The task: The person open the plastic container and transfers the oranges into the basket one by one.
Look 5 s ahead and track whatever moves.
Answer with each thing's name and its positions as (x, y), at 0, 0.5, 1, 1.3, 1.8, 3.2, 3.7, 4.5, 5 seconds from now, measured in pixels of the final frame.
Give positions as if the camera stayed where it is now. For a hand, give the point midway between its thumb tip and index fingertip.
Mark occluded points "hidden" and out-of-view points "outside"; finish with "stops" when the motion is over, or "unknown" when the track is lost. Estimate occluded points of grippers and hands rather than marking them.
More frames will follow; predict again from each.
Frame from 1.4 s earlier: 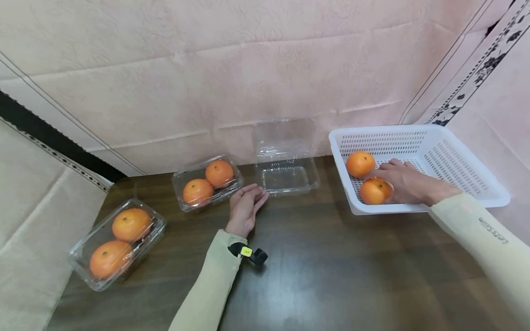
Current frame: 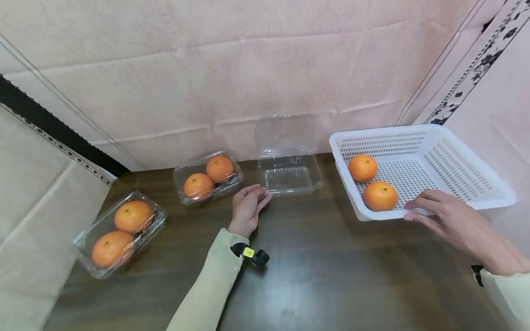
empty clear plastic container: (288, 157) (287, 158) (296, 157) (308, 156) (312, 157) stops
clear plastic clamshell container: (208, 177) (208, 177) (208, 177) (208, 177) (208, 177) (210, 176) (222, 188) (261, 218) (286, 228)
orange: (219, 168) (219, 168) (219, 168) (219, 168) (219, 168) (221, 167) (234, 182) (275, 209) (299, 220)
orange: (198, 186) (198, 186) (198, 186) (198, 186) (198, 186) (199, 184) (209, 198) (249, 227) (272, 236)
left hand: (261, 187) (261, 191) (269, 183) (278, 179) (249, 187) (191, 184) (198, 198) (237, 231) (258, 240)
right hand: (403, 218) (406, 230) (404, 230) (401, 229) (395, 222) (230, 176) (244, 189) (288, 222) (316, 235)

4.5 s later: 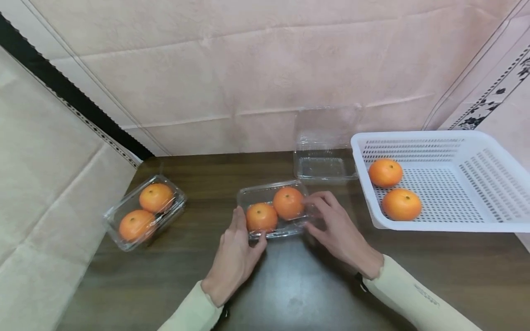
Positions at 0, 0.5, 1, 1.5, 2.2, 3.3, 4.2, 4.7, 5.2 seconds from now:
clear plastic clamshell container: (274, 210) (298, 222) (303, 221) (307, 220) (308, 204) stops
orange: (288, 202) (312, 215) (319, 216) stops
orange: (261, 218) (283, 229) (291, 229) stops
left hand: (250, 220) (269, 231) (266, 225) (268, 222) (271, 232) (273, 234) stops
right hand: (301, 216) (329, 231) (337, 223) (342, 202) (346, 201) (328, 216) (319, 220) stops

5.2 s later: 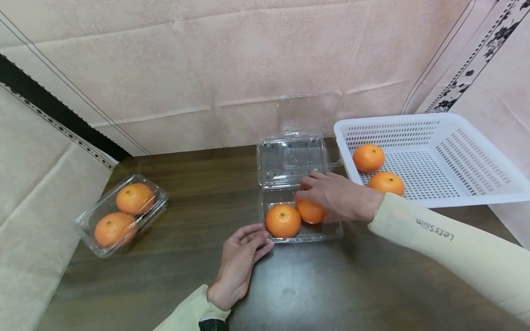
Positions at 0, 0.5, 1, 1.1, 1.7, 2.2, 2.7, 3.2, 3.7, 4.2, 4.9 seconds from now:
orange: (311, 208) (311, 205) (316, 200) (317, 200) (325, 196) (334, 184) (348, 171) (357, 164) (365, 158) (373, 158) (381, 157)
right hand: (307, 211) (308, 208) (311, 204) (312, 203) (320, 200) (329, 189) (341, 176) (351, 170) (359, 164) (367, 164) (375, 163)

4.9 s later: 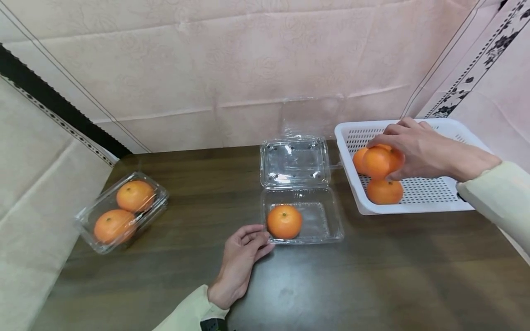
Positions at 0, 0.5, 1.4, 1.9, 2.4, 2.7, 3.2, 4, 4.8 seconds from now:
orange: (382, 161) (390, 157) (399, 153) (399, 150) (401, 147) (405, 147) (405, 149) (402, 153) (397, 155)
right hand: (375, 166) (384, 163) (393, 157) (393, 154) (395, 150) (399, 150) (400, 151) (397, 156) (393, 156)

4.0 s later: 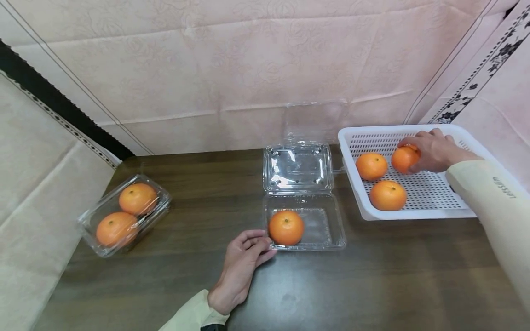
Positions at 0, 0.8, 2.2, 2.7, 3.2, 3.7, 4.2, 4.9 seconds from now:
right hand: (401, 161) (396, 161) (403, 159) (395, 159) (387, 164) (374, 171) (364, 179) (342, 188)

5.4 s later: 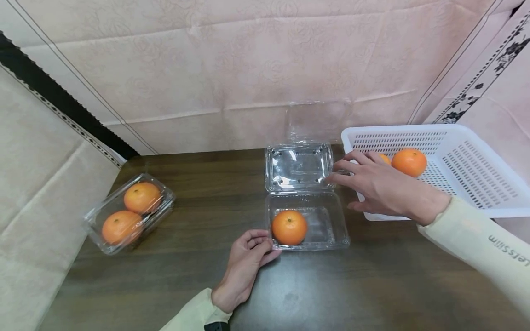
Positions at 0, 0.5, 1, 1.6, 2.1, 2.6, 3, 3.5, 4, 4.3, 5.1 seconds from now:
right hand: (337, 196) (324, 203) (314, 209) (305, 215) (299, 220) (294, 224) (292, 227) (288, 230) (286, 234) stops

